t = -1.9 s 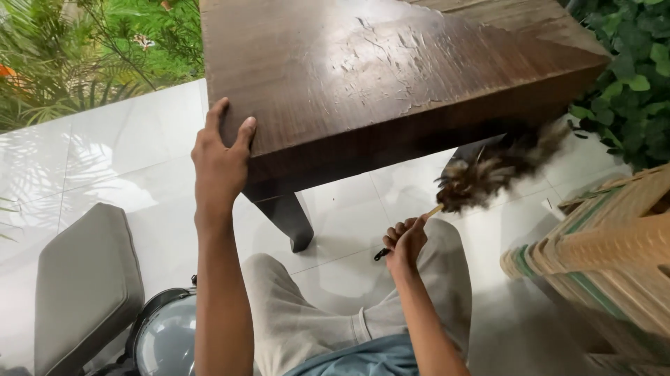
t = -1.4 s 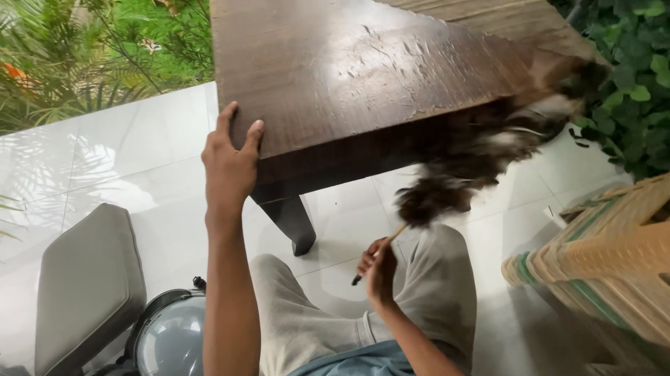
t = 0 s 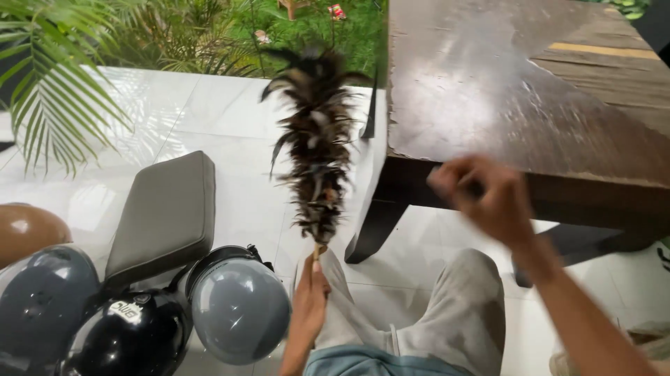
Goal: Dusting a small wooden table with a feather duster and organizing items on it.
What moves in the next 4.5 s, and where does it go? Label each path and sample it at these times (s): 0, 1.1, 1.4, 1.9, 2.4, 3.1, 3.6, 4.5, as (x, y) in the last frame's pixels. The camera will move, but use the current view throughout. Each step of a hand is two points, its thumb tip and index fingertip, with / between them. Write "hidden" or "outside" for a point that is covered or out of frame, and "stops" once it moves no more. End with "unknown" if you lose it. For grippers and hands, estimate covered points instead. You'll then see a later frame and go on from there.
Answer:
brown feather duster: (316, 162) (374, 71) (360, 48) (362, 83) (353, 131) (372, 75) outside (534, 47)
left hand: (319, 263)/(324, 252) (349, 165)/(349, 149) (360, 111)/(359, 102) (365, 143)/(362, 136) (368, 162)/(368, 164) (370, 131)/(370, 129) (392, 66)/(405, 62) (482, 137)/(466, 97)
right hand: (439, 180)/(445, 173) (418, 92)/(430, 67) (418, 91)/(429, 68) (415, 88)/(427, 63) (415, 88)/(428, 65) (425, 90)/(439, 67) (438, 68)/(439, 70) (579, 102)/(591, 114)

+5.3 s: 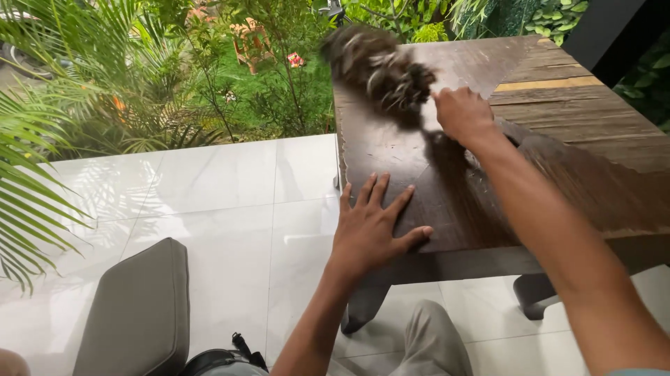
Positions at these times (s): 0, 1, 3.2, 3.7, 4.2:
brown feather duster: (382, 73) (440, 178) hidden (492, 132) (499, 76)
left hand: (431, 232)/(409, 187) (402, 195)/(375, 151) (425, 216)/(376, 148) (425, 216)/(381, 150) (428, 226)/(396, 162)
right hand: (430, 100)/(443, 108) (548, 220)/(533, 211) unknown

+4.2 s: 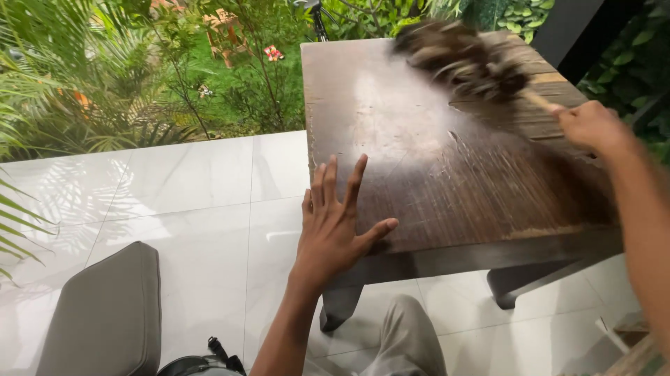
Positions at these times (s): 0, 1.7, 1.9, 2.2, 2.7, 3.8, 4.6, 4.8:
brown feather duster: (471, 68) hidden (586, 102) (578, 113) (584, 138) (471, 301) (532, 241) (554, 190)
small wooden table: (450, 136) (447, 127) (435, 123) (437, 119) (425, 118) (382, 118) stops
left hand: (398, 224)/(363, 158) (340, 197)/(326, 201) (300, 177)/(292, 177) (282, 157)/(276, 149) (273, 146)/(274, 145) (523, 227)/(502, 179) (526, 230)/(505, 181) (528, 235)/(505, 186)

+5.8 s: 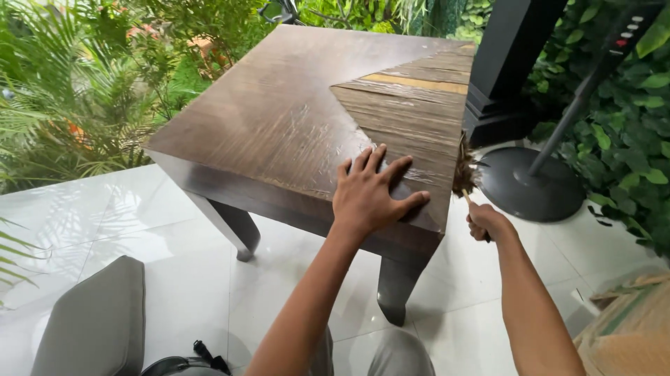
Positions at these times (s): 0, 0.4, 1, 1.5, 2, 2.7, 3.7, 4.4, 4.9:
brown feather duster: (464, 172) (464, 214) (499, 163) (520, 139) (450, 36) (349, 24) (468, 123) (589, 202) outside
left hand: (429, 197)/(408, 155) (429, 185)/(408, 142) (445, 188)/(426, 117) (442, 114)/(417, 70) outside outside outside (386, 18)/(359, 18) outside
right hand: (471, 201)/(470, 216) (463, 237)/(459, 241) (515, 213)/(512, 230) (583, 199)/(587, 225) (551, 34)/(562, 53) (416, 22)/(426, 37) (541, 123)/(552, 136) outside outside

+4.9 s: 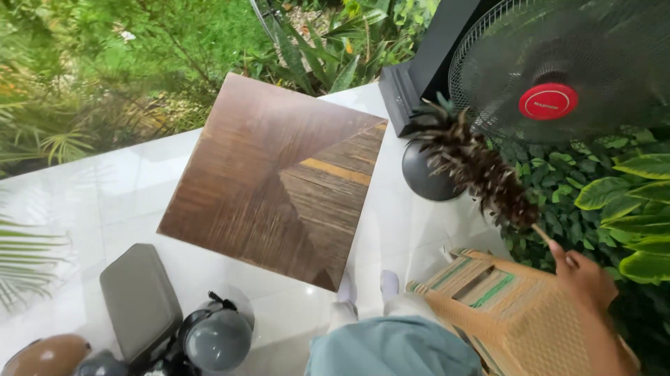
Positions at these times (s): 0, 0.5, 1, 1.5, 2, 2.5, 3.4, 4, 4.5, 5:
brown feather duster: (487, 178) (524, 168) (540, 164) (444, 180) (323, 250) (345, 228) (347, 211) (349, 221) (376, 248) (367, 230)
small wooden table: (280, 175) (280, 175) (280, 175) (280, 175) (280, 175) (280, 175) (282, 182) (286, 189) (288, 197) (299, 197)
left hand: (321, 369)/(313, 359) (308, 284)/(308, 285) (349, 329)/(347, 331) (350, 350)/(347, 349) outside (176, 373)/(183, 374) (170, 222)/(160, 228) (164, 252)/(157, 255) (184, 282)/(172, 283) (193, 310)/(189, 311)
right hand: (554, 246)/(565, 270) (591, 256)/(597, 269) (610, 251)/(612, 267) (511, 252)/(525, 273) (386, 306)/(410, 324) (363, 306)/(375, 335) (315, 260)/(322, 285) (315, 263)/(322, 277) (357, 306)/(360, 322) (358, 306)/(364, 329)

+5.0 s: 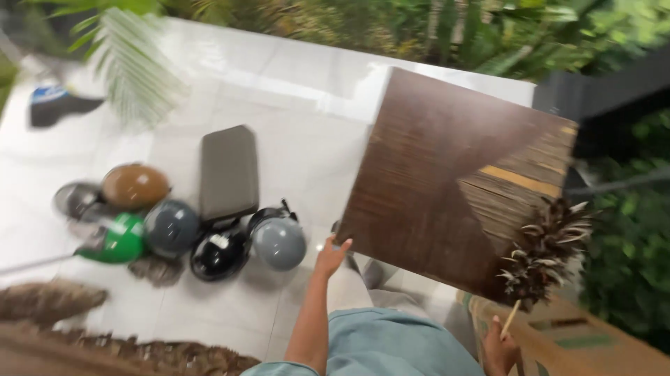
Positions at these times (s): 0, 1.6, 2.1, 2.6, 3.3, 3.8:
brown feather duster: (541, 256) hidden hidden (400, 134) (276, 190) (200, 215)
small wooden table: (459, 180) (438, 188) stops
gray rectangular cushion: (229, 173) (212, 196) (211, 176) (213, 198) (219, 261) outside
left hand: (348, 241)/(333, 235) (221, 222)/(224, 224) (217, 198)/(210, 198) unknown

